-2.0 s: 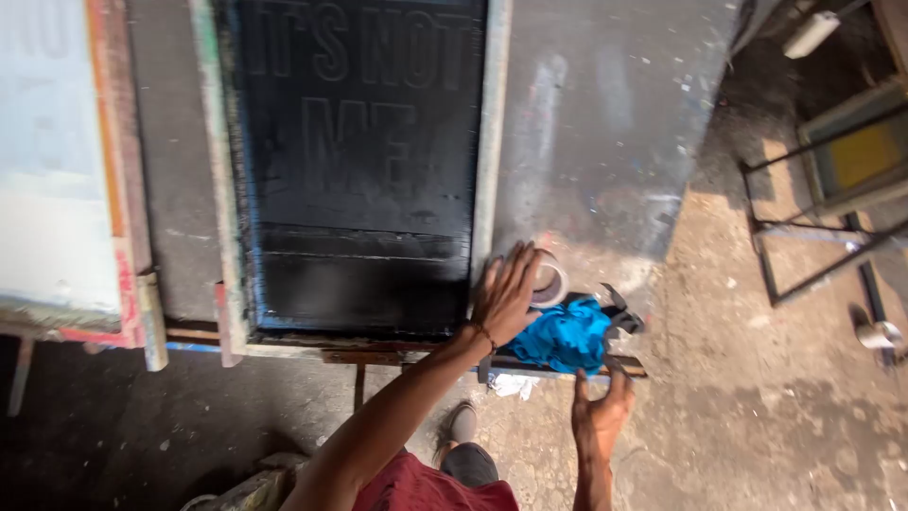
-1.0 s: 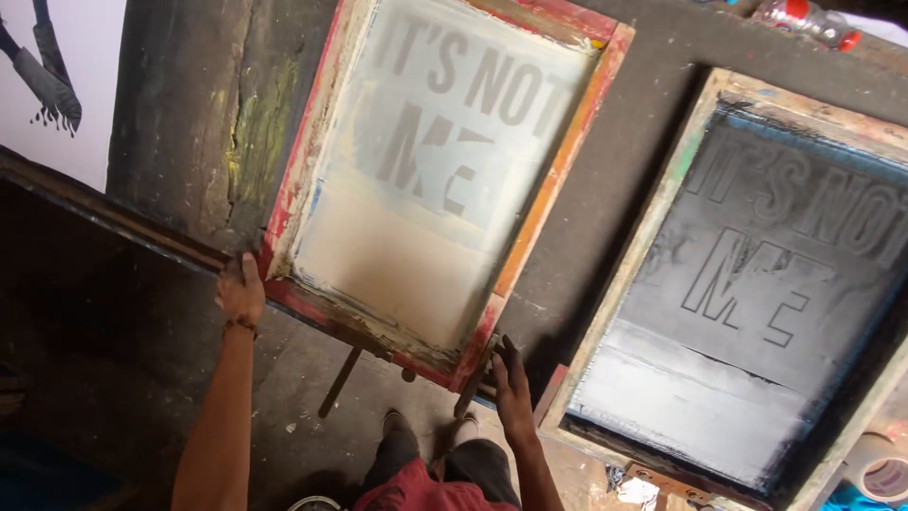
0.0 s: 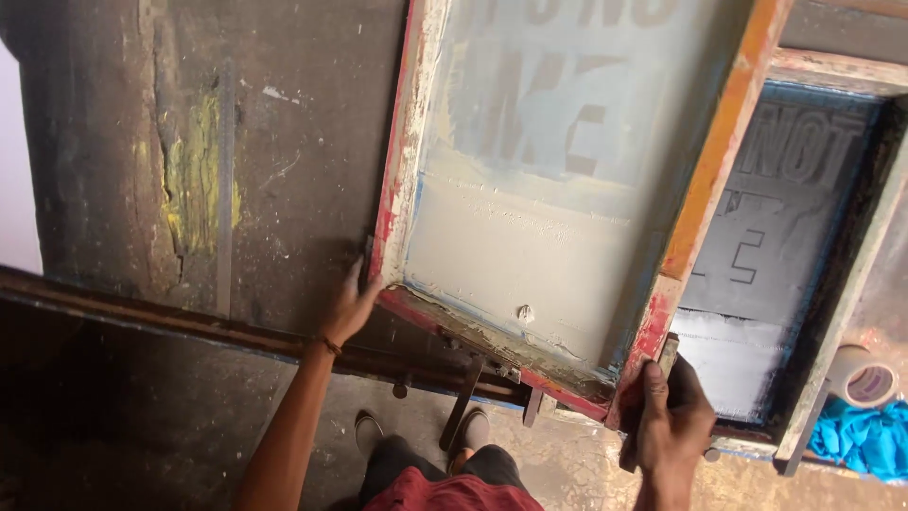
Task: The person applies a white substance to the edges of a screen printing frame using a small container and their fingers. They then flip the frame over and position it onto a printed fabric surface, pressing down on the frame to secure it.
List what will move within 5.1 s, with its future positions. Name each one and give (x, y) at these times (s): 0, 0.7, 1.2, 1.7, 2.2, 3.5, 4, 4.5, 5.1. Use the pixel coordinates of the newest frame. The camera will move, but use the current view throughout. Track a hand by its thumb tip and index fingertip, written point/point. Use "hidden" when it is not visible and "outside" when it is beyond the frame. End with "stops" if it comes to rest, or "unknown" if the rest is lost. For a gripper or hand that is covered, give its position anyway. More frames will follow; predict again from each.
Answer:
red-edged wooden screen printing frame with blue and white mesh: (546, 149) (276, 100) (215, 90) (285, 114) (392, 173) (379, 184) stops
roll of clear tape: (863, 379) hidden hidden hidden hidden (841, 374) (702, 328) (395, 373) (342, 471)
left hand: (379, 276)/(362, 255) (299, 483)/(367, 405) outside/(17, 280) (120, 259)/(135, 246) (261, 292)/(272, 291) (448, 358)/(451, 347) (515, 391)/(520, 357) (424, 393)/(426, 346) (360, 466)/(369, 454)
right hand: (649, 363)/(654, 349) (448, 465)/(444, 438) (396, 302)/(393, 285) (493, 300)/(491, 283) (542, 368)/(547, 347) (792, 388)/(815, 378) (681, 365)/(680, 353) (463, 384)/(457, 379) (410, 435)/(411, 435)

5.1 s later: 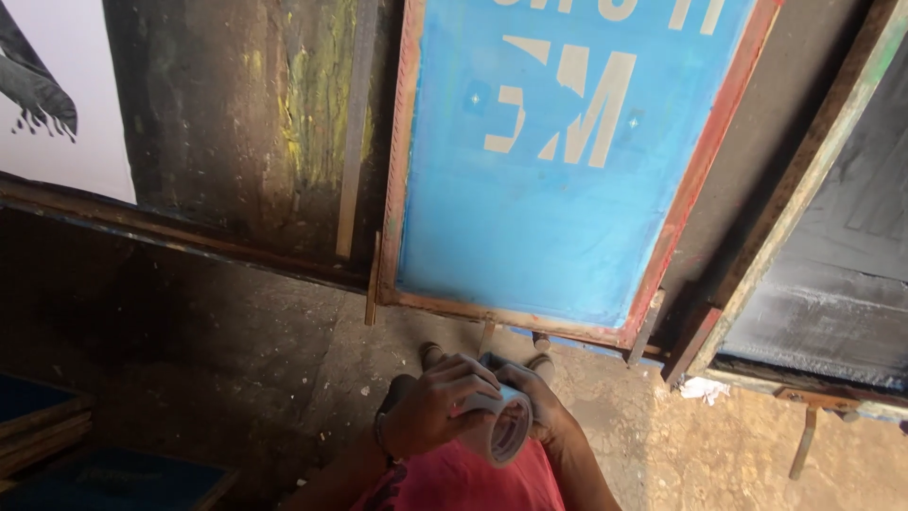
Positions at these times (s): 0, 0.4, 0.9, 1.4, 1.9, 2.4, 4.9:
roll of clear tape: (495, 423) (475, 434) (464, 406) (507, 382) (513, 385) (636, 360) (684, 276)
strip of clear tape: hidden hidden hidden hidden hidden (486, 340) (424, 419)
left hand: (498, 416)/(499, 402) (464, 404)/(461, 406) (444, 376)/(450, 384) (484, 362)/(493, 355) (485, 357)/(487, 358) (344, 305)/(343, 307) (174, 307)/(186, 300)
right hand: (495, 377)/(497, 377) (481, 357)/(473, 363) (453, 424)/(459, 408) (500, 403)/(513, 395) (521, 420)/(520, 372) (627, 372)/(633, 339) (715, 440)/(708, 480)

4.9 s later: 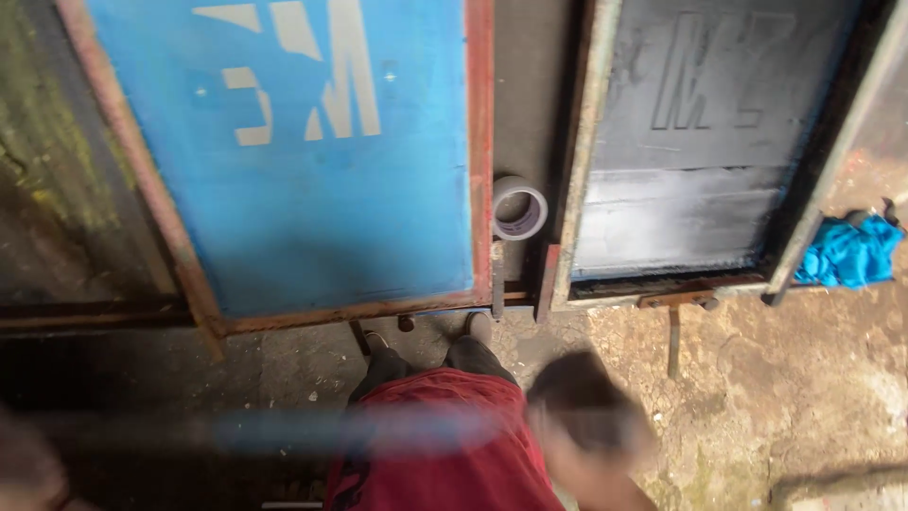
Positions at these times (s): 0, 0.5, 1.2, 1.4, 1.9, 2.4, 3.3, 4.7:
strip of clear tape: (305, 429) (380, 309) (396, 305) stops
left hand: (13, 392)/(27, 380) (231, 326)/(226, 329) (256, 310)/(255, 317) (254, 310)/(253, 316) (255, 312)/(252, 316) (253, 314)/(253, 319) (254, 310)/(252, 315) (245, 314)/(243, 319)
right hand: (533, 380)/(546, 414) (519, 287)/(520, 292) (531, 276)/(540, 287) (530, 276)/(537, 287) (527, 278)/(535, 288) (524, 278)/(530, 293) (529, 279)/(535, 291) (531, 280)/(537, 291)

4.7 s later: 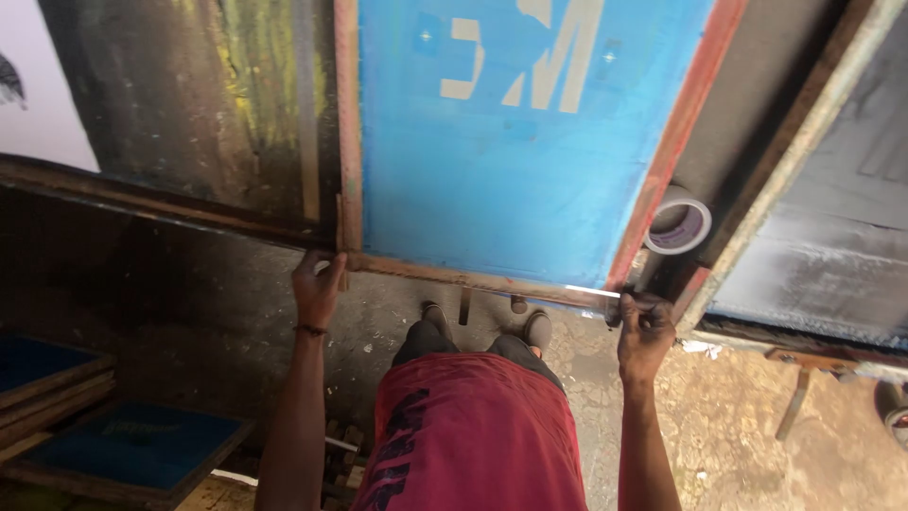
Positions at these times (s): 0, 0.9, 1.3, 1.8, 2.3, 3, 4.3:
left hand: (342, 253)/(339, 258) (340, 253)/(334, 258) (341, 253)/(334, 258) (341, 252)/(326, 251) (333, 245)/(328, 233) (384, 282)/(360, 246) (404, 266)/(414, 225)
right hand: (626, 293)/(629, 307) (619, 290)/(621, 303) (616, 288)/(618, 301) (615, 285)/(638, 298) (630, 284)/(638, 284) (549, 305)/(593, 272) (457, 279)/(447, 250)

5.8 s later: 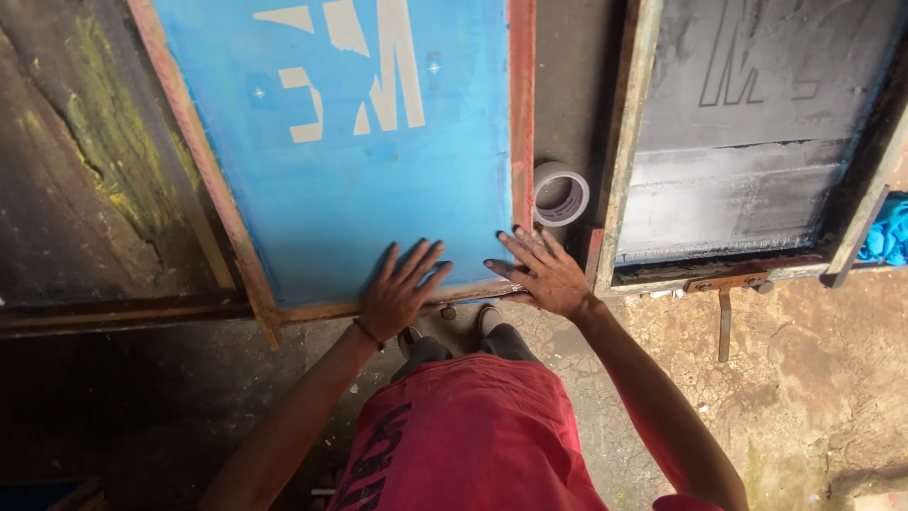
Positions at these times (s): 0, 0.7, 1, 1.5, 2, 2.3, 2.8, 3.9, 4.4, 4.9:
roll of clear tape: (558, 194) (558, 194) (558, 194) (558, 194) (558, 194) (558, 194) (558, 194) (570, 193) (546, 202) (508, 246)
left hand: (446, 302)/(452, 263) (469, 325)/(476, 285) (488, 312)/(500, 274) (514, 326)/(522, 288) (420, 331)/(403, 295) (312, 330)/(265, 315) (320, 313)/(275, 298) (401, 327)/(383, 291) (524, 281)/(517, 241) (518, 266)/(518, 219)
right hand: (499, 300)/(487, 264) (492, 306)/(540, 256) (513, 287)/(527, 268) (529, 277)/(527, 278) (550, 271)/(553, 270) (561, 269)/(560, 270) (561, 266)/(557, 264) (570, 232)/(572, 215) (549, 237)/(546, 234) (510, 280)/(514, 275)

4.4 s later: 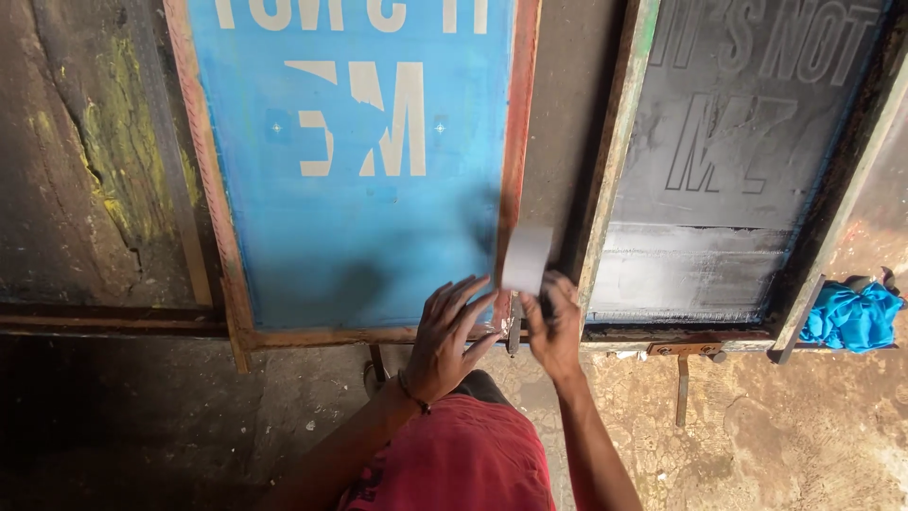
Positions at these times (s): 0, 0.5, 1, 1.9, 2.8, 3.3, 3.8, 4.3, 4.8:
roll of clear tape: (526, 260) (494, 297) (336, 322) (154, 398) (122, 339) (156, 345) (241, 372) (271, 371) (205, 332)
left hand: (498, 332)/(496, 292) (495, 317)/(499, 273) (404, 332)/(410, 323) (261, 387)/(261, 383) (202, 320)/(200, 323) (210, 328)/(214, 330) (278, 359)/(279, 359) (297, 357)/(298, 356) (249, 324)/(248, 327)
right hand: (525, 292)/(523, 288) (486, 330)/(490, 325) (396, 349)/(389, 321) (249, 393)/(259, 391) (340, 339)/(389, 331) (447, 325)/(497, 326) (512, 324)/(538, 314) (514, 324)/(534, 315) (416, 320)/(468, 318)

